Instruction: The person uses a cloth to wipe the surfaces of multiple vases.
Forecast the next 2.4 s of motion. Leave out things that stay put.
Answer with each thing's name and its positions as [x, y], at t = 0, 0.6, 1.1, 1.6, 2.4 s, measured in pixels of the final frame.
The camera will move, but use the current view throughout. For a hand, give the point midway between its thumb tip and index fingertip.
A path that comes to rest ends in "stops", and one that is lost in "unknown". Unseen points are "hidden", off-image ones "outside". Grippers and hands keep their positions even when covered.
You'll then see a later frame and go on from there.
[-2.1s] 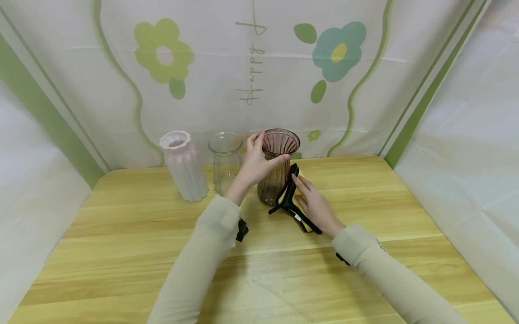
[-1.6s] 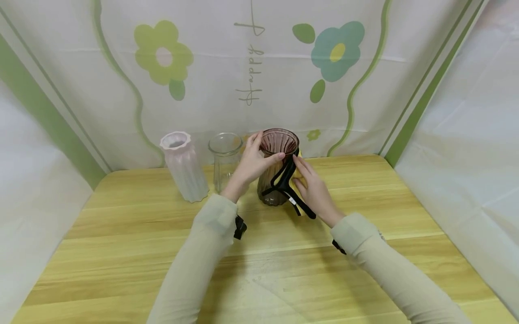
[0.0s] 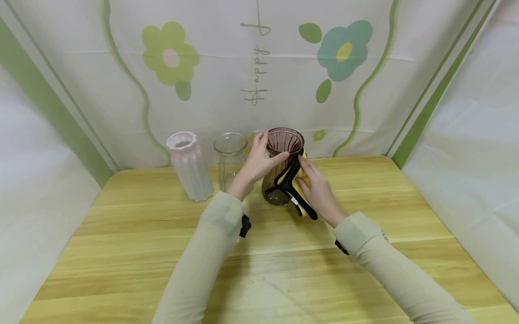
right hand: [298, 167] [298, 179] [299, 165] [297, 175] [300, 160]

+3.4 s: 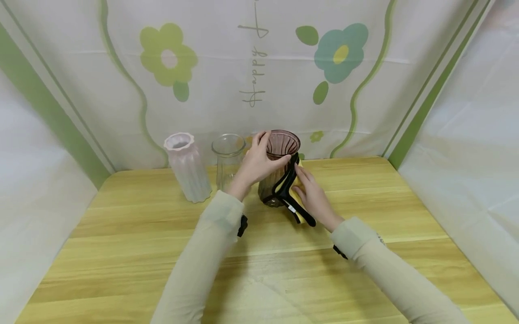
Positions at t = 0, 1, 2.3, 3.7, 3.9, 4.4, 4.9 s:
yellow cloth with black trim: [290, 193] [293, 199] [289, 194] [294, 199] [294, 200] [287, 180] [291, 193]
right hand: [294, 176] [294, 181] [293, 176] [295, 182] [296, 183] [296, 163] [295, 175]

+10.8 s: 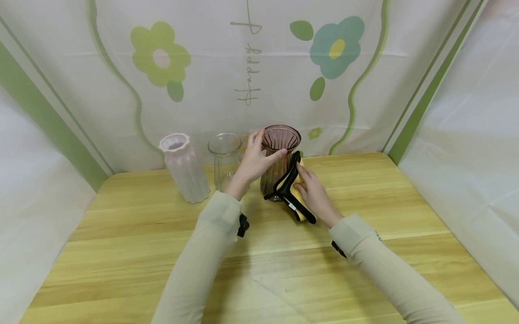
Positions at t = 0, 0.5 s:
yellow cloth with black trim: [292, 192] [289, 177]
right hand: [296, 173] [297, 159]

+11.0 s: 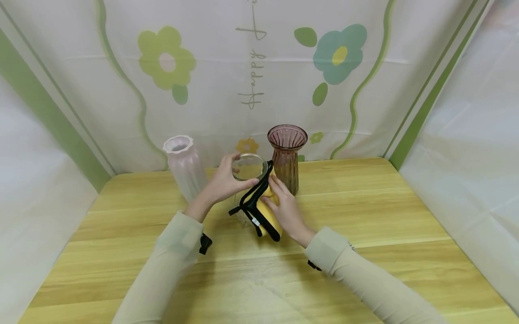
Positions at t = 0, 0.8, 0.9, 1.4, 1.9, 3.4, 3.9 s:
yellow cloth with black trim: [258, 203] [267, 219] [268, 221] [261, 208] [259, 205] [265, 215] [264, 212]
right hand: [264, 187] [268, 203] [269, 204] [264, 191] [263, 189] [266, 197] [264, 193]

